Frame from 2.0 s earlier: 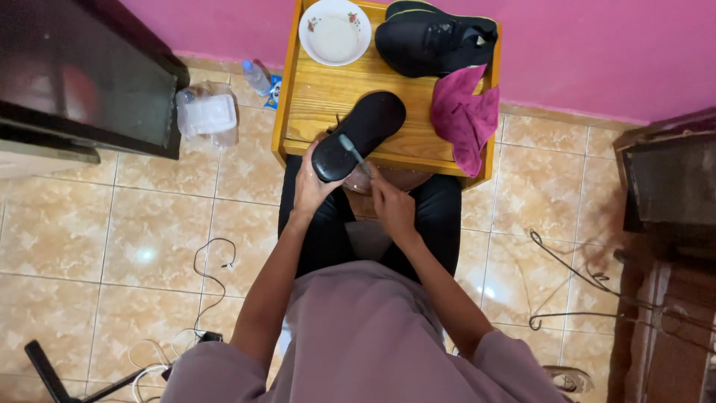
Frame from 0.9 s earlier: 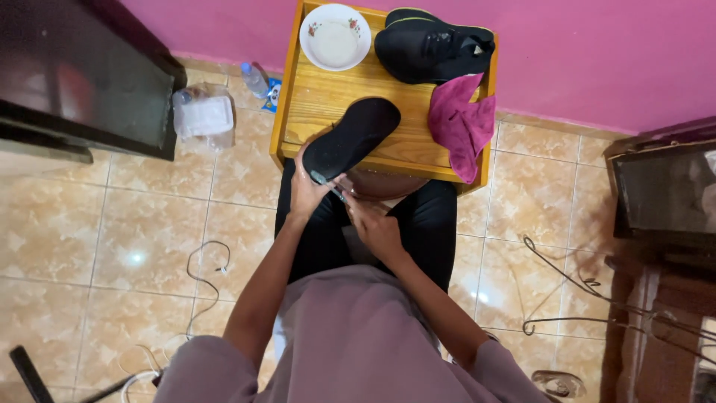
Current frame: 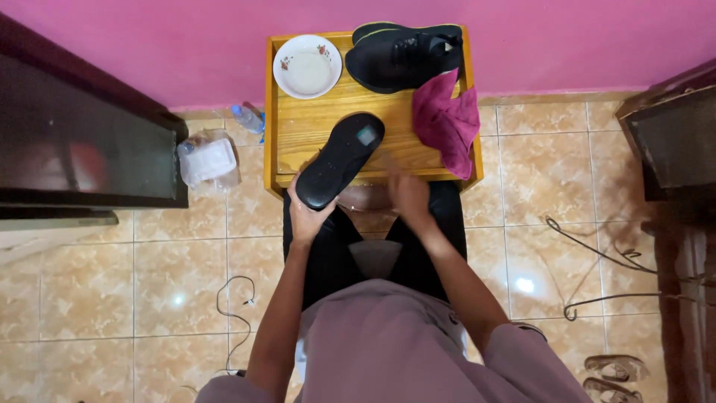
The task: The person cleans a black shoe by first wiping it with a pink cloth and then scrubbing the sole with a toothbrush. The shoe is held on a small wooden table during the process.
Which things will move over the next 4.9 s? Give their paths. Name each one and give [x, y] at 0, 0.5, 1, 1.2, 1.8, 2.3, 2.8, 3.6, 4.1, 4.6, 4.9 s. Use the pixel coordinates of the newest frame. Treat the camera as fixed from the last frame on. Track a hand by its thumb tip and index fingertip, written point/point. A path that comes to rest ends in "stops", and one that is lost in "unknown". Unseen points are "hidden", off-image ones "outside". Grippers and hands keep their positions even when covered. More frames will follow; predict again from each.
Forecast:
toothbrush: [384, 158] [384, 155] [369, 163] [390, 150] [350, 173] [382, 136] [345, 168] [336, 189] [358, 157] [330, 200] [358, 160]
left hand: [341, 194]/[296, 164] [341, 192]/[294, 163] [338, 191]/[289, 164] [337, 193]/[292, 166] [336, 196]/[291, 169] [338, 200]/[295, 169] [338, 205]/[301, 169] [330, 206]/[312, 180] [330, 204]/[307, 176] [333, 205]/[296, 169] [330, 199]/[289, 168]
right hand: [387, 174]/[396, 184] [391, 171]/[387, 173] [375, 179]/[385, 192] [394, 161]/[397, 166] [363, 189]/[356, 177] [387, 147]/[386, 143] [353, 182]/[342, 162] [352, 200]/[345, 188] [367, 176]/[369, 167] [341, 209]/[327, 195] [363, 176]/[362, 168]

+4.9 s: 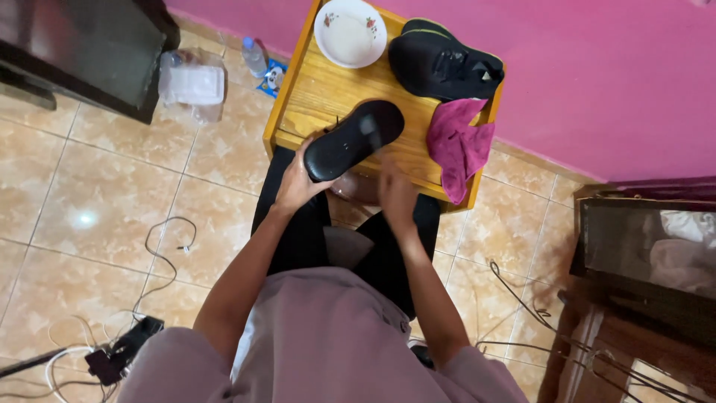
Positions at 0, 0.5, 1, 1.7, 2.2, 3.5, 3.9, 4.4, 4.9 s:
toothbrush: [381, 152] [342, 191] [385, 161] [369, 167] [366, 169] [409, 135] [410, 132] [370, 143] [399, 137]
right hand: [382, 170]/[382, 162] [346, 203]/[348, 196] [391, 180]/[391, 165] [373, 188]/[373, 181] [370, 189]/[371, 180] [408, 149]/[407, 133] [409, 143]/[405, 131] [378, 158]/[368, 134] [397, 152]/[397, 137]

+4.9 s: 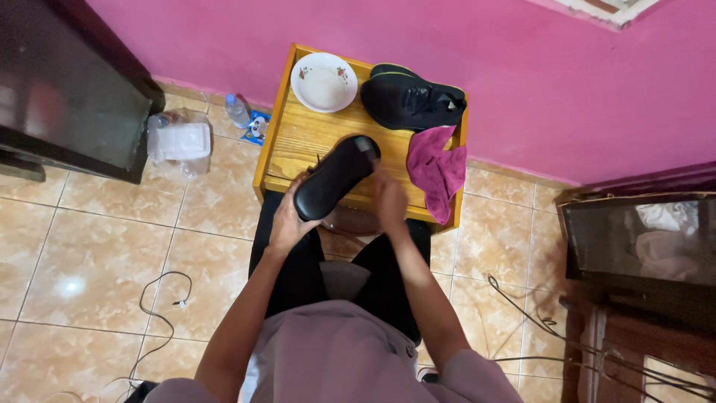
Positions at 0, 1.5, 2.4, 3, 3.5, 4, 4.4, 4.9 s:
toothbrush: [376, 168] [345, 198] [358, 202] [346, 209] [340, 214] [351, 203] [328, 221] [340, 216]
right hand: [376, 181]/[374, 168] [355, 210]/[342, 194] [360, 215]/[362, 206] [358, 222]/[349, 204] [354, 225]/[342, 211] [358, 215]/[353, 204] [340, 228]/[331, 221] [349, 228]/[339, 223]

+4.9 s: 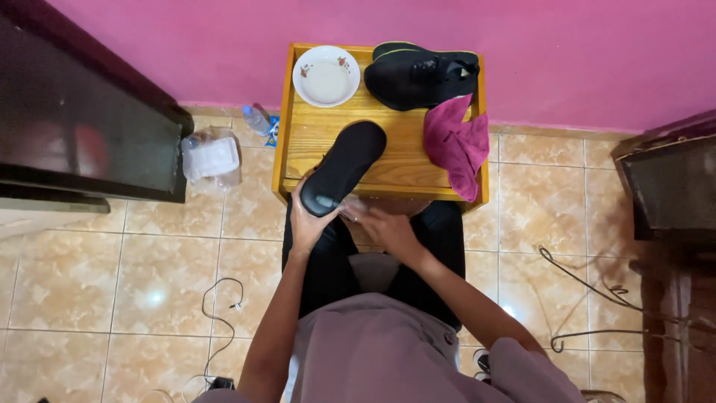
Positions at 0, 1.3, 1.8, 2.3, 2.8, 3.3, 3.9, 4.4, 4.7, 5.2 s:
black shoe: [343, 167] [336, 171] [332, 170] [331, 171] [326, 171] [328, 170] [324, 173] [322, 172] [324, 173] [328, 170]
toothbrush: [349, 209] [385, 161] [385, 175] [349, 200] [346, 202] [368, 179] [344, 206] [369, 164] [347, 196] [379, 152]
left hand: [345, 204]/[305, 171] [339, 202]/[299, 170] [332, 208]/[295, 176] [330, 206]/[292, 172] stops
right hand: [360, 220]/[350, 216] [382, 173]/[385, 176] [391, 200]/[381, 177] [359, 219]/[347, 200] [359, 223]/[359, 215] [377, 199]/[372, 177] [357, 222]/[339, 208] [373, 183]/[370, 172] [358, 212]/[353, 206] [388, 172]/[381, 150]

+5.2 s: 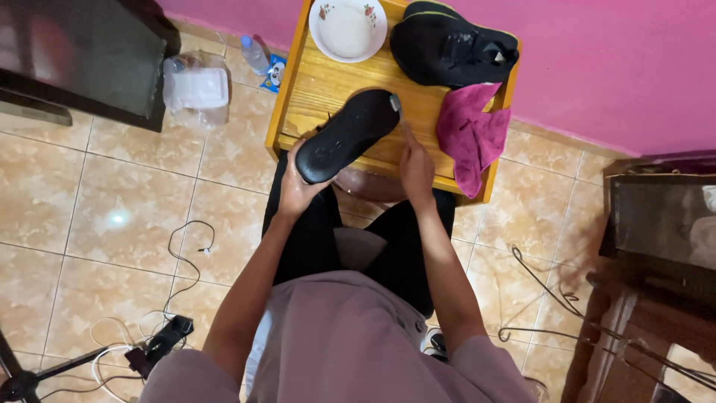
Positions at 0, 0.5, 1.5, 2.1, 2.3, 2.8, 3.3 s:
toothbrush: [404, 127] [384, 127] [375, 140] [359, 154] [365, 155] [358, 146] [364, 161]
left hand: [339, 174]/[304, 133] [348, 173]/[312, 134] [344, 174]/[309, 134] [339, 178]/[311, 133] [340, 177]/[312, 132] [341, 176]/[317, 131] [339, 174]/[319, 130]
right hand: [409, 149]/[406, 125] [393, 150]/[384, 127] [377, 156]/[372, 146] [363, 175]/[357, 157] [375, 175]/[367, 163] [364, 167]/[356, 147] [375, 187]/[371, 179]

